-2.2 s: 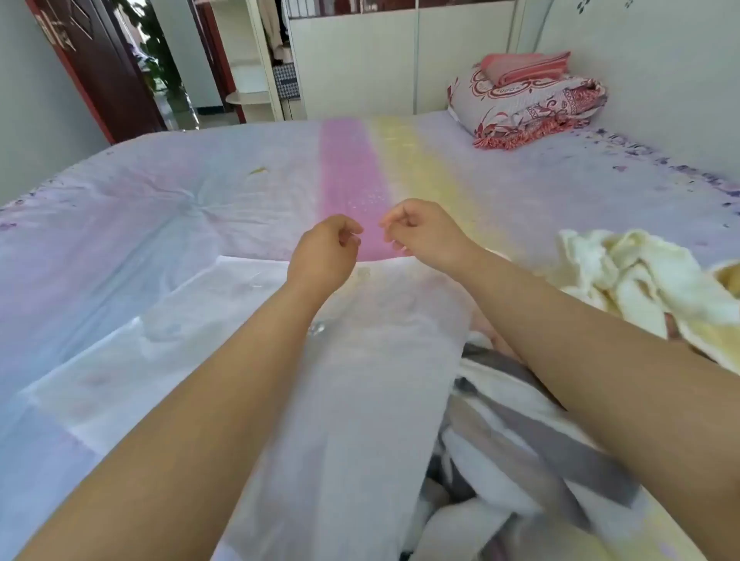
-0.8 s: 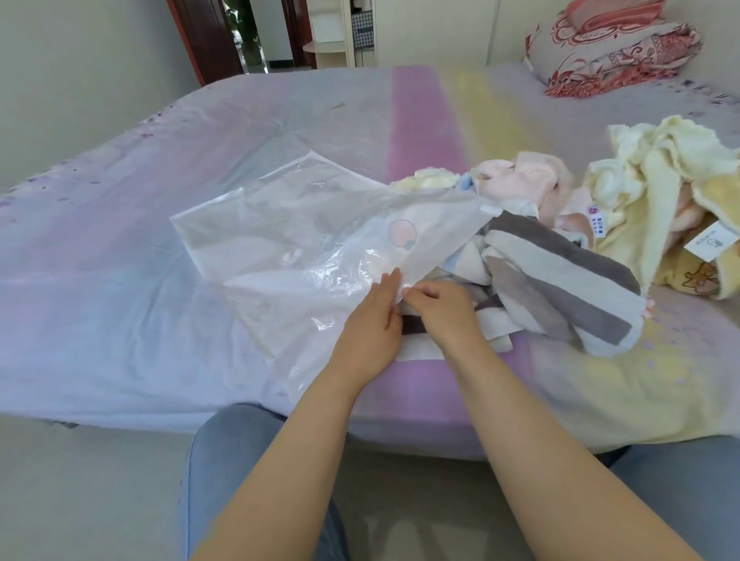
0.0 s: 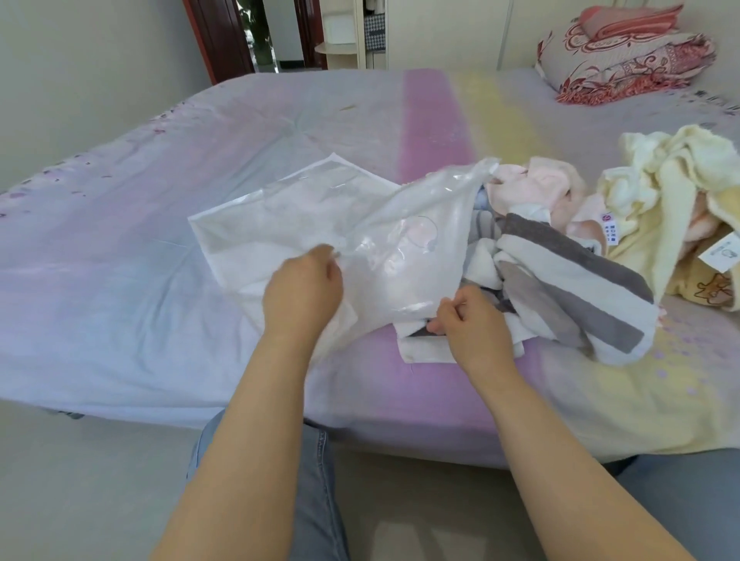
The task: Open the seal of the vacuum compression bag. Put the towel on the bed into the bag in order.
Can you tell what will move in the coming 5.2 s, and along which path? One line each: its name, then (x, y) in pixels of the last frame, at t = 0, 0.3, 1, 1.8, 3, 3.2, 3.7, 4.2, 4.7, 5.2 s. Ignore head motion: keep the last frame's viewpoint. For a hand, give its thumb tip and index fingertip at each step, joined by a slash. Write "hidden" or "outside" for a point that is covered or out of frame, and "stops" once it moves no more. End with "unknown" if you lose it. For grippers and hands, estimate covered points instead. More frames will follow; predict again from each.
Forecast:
clear plastic vacuum bag: (341, 243) (329, 221) (292, 234) (244, 240) (228, 272) (214, 280) (177, 274) (189, 282) (178, 289) (181, 292)
grey and white striped towel: (561, 289) (561, 289) (561, 289) (561, 289) (562, 256) (438, 201) (393, 289) (379, 309) (322, 294) (297, 301)
left hand: (328, 260)/(337, 254) (198, 174)/(207, 134) (236, 157)/(256, 141) (254, 154)/(257, 139) (324, 225)/(323, 200) (298, 224)/(304, 199) (288, 244)/(294, 217) (297, 259)/(300, 234) (295, 265)/(299, 232) (298, 274)/(304, 240)
right hand: (444, 299)/(449, 314) (462, 269)/(458, 251) (355, 259)/(325, 219) (367, 268)/(378, 277) (558, 258)/(586, 238) (413, 230)/(446, 184) (300, 325)/(292, 305) (440, 348)/(462, 317) (313, 312)/(329, 267) (331, 346)/(349, 325)

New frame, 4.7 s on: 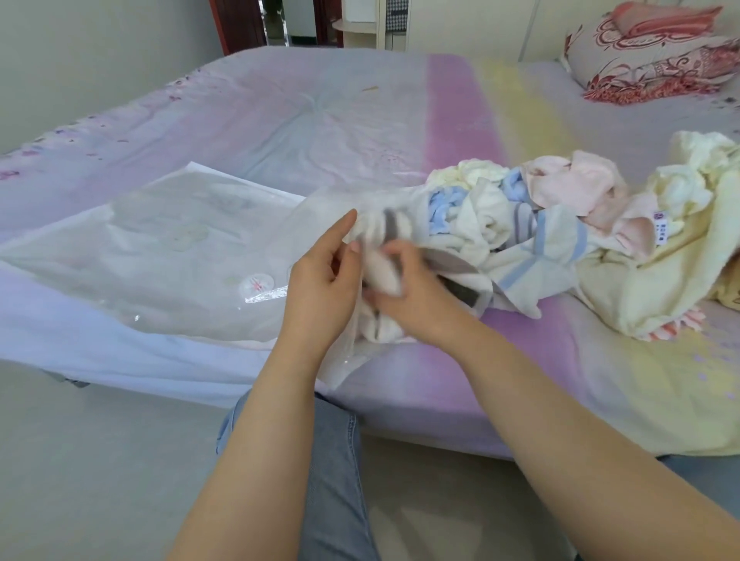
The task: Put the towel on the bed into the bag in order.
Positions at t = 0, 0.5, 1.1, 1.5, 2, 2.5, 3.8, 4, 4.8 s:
clear plastic vacuum bag: (214, 260) (214, 264) (223, 251) (231, 260) (228, 256) (217, 258) (211, 263) (200, 255) (206, 246)
grey and white striped towel: (399, 272) (369, 278) (213, 206) stops
white towel with blue stripes: (509, 243) (509, 243) (509, 243) (495, 253) (461, 306) (475, 299) (353, 289) (316, 275) (249, 239)
left hand: (349, 242)/(354, 208) (351, 251)/(358, 217) (287, 227)/(285, 211) (338, 238)/(339, 228) (325, 232)/(330, 235) (313, 235)/(317, 248) (325, 279)/(327, 297) (302, 271)/(313, 269) (254, 240)/(250, 270)
right hand: (362, 292)/(377, 247) (372, 328)/(389, 309) (356, 291)/(339, 278) (463, 303)/(508, 256) (414, 321)/(419, 309) (485, 294)/(483, 281) (362, 291)/(378, 262) (314, 339)/(311, 265) (322, 297)/(301, 279)

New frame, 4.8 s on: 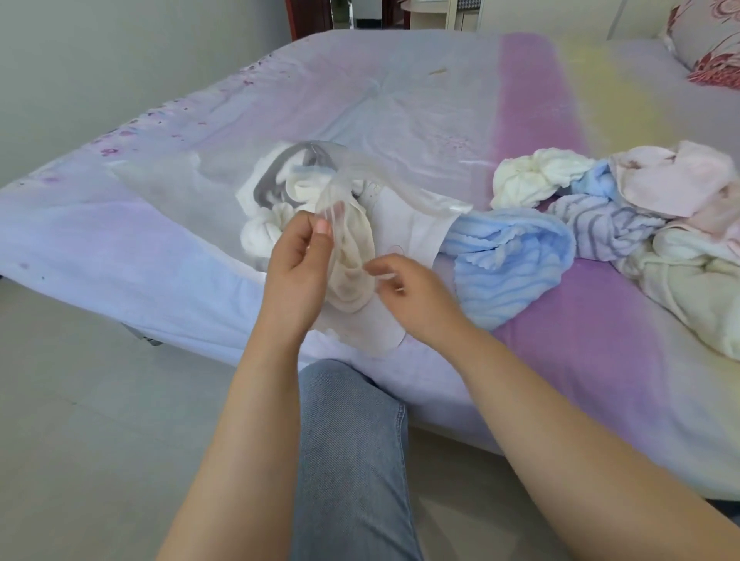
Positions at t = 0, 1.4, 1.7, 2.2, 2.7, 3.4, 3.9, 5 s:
clear plastic vacuum bag: (283, 226) (297, 229) (296, 227) (309, 216) (328, 229) (376, 208) (417, 206) (422, 199)
light blue towel: (509, 260) (383, 277) (396, 284) (356, 276) (370, 260) (457, 210) stops
large pale yellow towel: (694, 283) (694, 283) (694, 283) (694, 283) (694, 283) (694, 283) (694, 283) outside
left hand: (327, 222)/(322, 252) (351, 232)/(356, 259) (371, 234)/(371, 265) (340, 225)/(341, 253) (326, 215)/(344, 243) (436, 221)/(429, 178) (454, 266)/(452, 231) (457, 257)/(469, 219)
right hand: (383, 284)/(363, 265) (357, 323)/(350, 268) (383, 342)/(408, 265) (330, 272)/(335, 254) (379, 315)/(380, 305) (517, 231)/(505, 214) (643, 291)/(656, 262) outside

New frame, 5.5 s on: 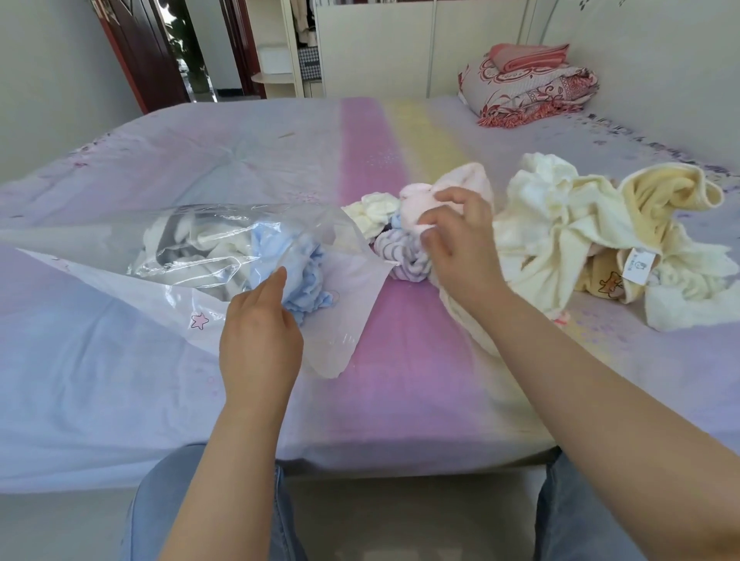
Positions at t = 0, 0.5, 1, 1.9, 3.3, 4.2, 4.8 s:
clear plastic vacuum bag: (225, 272) (204, 271) (203, 273) (198, 282) (197, 288) (198, 282) (214, 275)
pale pink towel: (445, 202) (394, 288) (369, 313) (338, 349) (283, 316) (232, 274) (232, 274)
small cream towel: hidden (516, 313) (516, 313) (516, 313) (516, 313) (516, 313) (541, 323)
left hand: (272, 312)/(276, 272) (267, 315)/(275, 274) (264, 311)/(269, 268) (257, 344)/(272, 281) (232, 334)/(231, 346) (220, 306)/(232, 314) (284, 325)/(287, 327)
right hand: (428, 232)/(420, 225) (369, 323)/(394, 257) (356, 336)/(367, 285) (347, 359)/(362, 297) (311, 389)/(321, 341) (280, 347)/(263, 341) (468, 326)/(478, 294)

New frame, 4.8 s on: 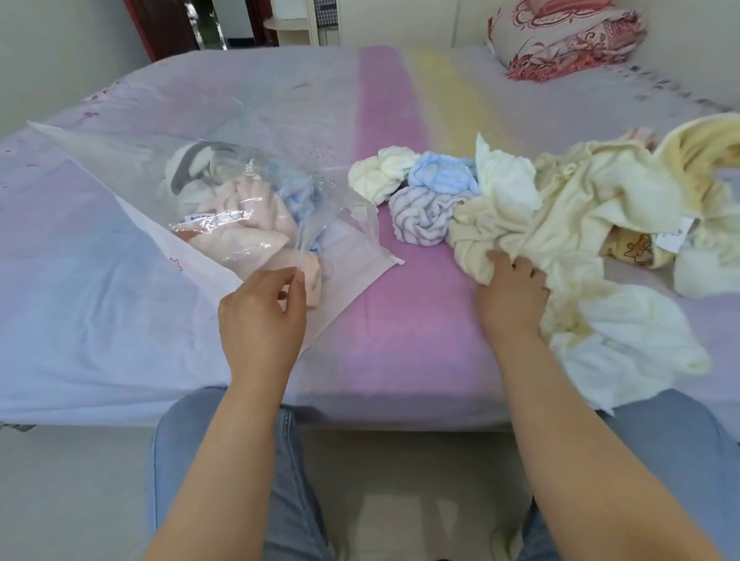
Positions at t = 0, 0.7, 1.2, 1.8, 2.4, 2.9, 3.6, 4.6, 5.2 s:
clear plastic vacuum bag: (225, 220) (229, 221) (223, 223) (206, 224) (241, 222) (271, 237) (232, 233) stops
small cream towel: (561, 283) (525, 259) (327, 277) (278, 259) (287, 250) stops
small ivory towel: (630, 341) (630, 341) (630, 341) (630, 341) (630, 341) (643, 353) (349, 305) (325, 278) (325, 278)
large pale yellow towel: (572, 208) (572, 208) (572, 208) (572, 208) (572, 208) (572, 208) (572, 208) (572, 208) (499, 264)
left hand: (296, 274)/(299, 277) (302, 273)/(308, 277) (257, 259)/(272, 266) (250, 264)/(266, 277) (326, 275)/(334, 280) (354, 271)/(363, 273) (310, 267)/(325, 278) (295, 271)/(309, 282) (323, 279)/(329, 290)
right hand: (483, 286)/(495, 254) (503, 274)/(525, 252) (297, 321)/(287, 288) (261, 301)/(256, 285) (428, 332)/(417, 317) (586, 363)/(585, 312) (341, 322)/(349, 273) (353, 290)/(348, 266) (435, 302)/(450, 291)

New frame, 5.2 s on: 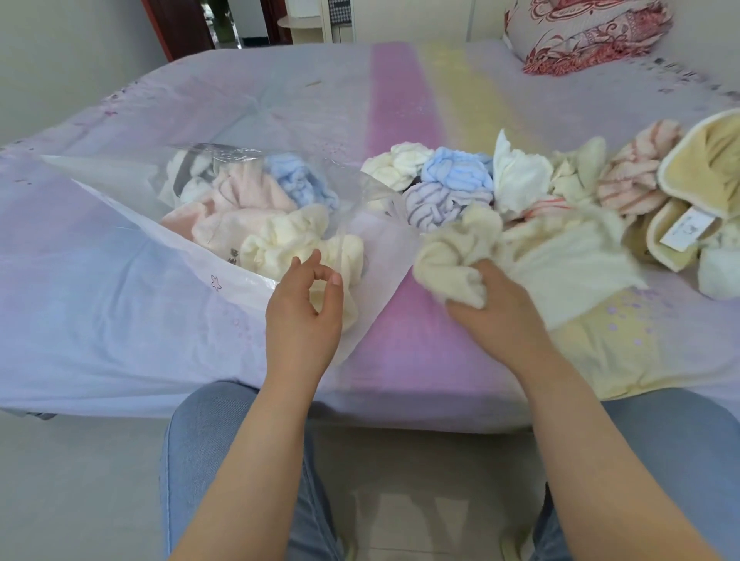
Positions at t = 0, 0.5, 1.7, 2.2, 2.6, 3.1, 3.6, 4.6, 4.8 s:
clear plastic vacuum bag: (249, 226) (245, 224) (229, 228) (236, 235) (241, 241) (235, 236) (239, 225) (248, 239) (248, 239)
large pale yellow towel: (515, 260) (459, 291) (358, 299) (367, 306) (301, 270) (264, 244) (280, 247) stops
orange and white striped towel: (546, 208) (546, 208) (546, 208) (546, 208) (546, 208) (546, 208) (546, 208) (471, 298) (446, 306)
left hand: (334, 274)/(340, 285) (330, 273)/(337, 282) (311, 275)/(319, 277) (313, 287)/(315, 294) (327, 316)/(228, 299) (231, 300)/(269, 345) (256, 291)/(271, 341) (425, 328)/(428, 311) (420, 319)/(401, 304)
right hand: (448, 299)/(463, 288) (443, 299)/(466, 267) (321, 280)/(318, 264) (369, 359)/(390, 316) (344, 289)/(343, 262) (277, 283)/(250, 268) (308, 297)/(281, 284) (457, 292)/(444, 299) (446, 296)/(447, 272)

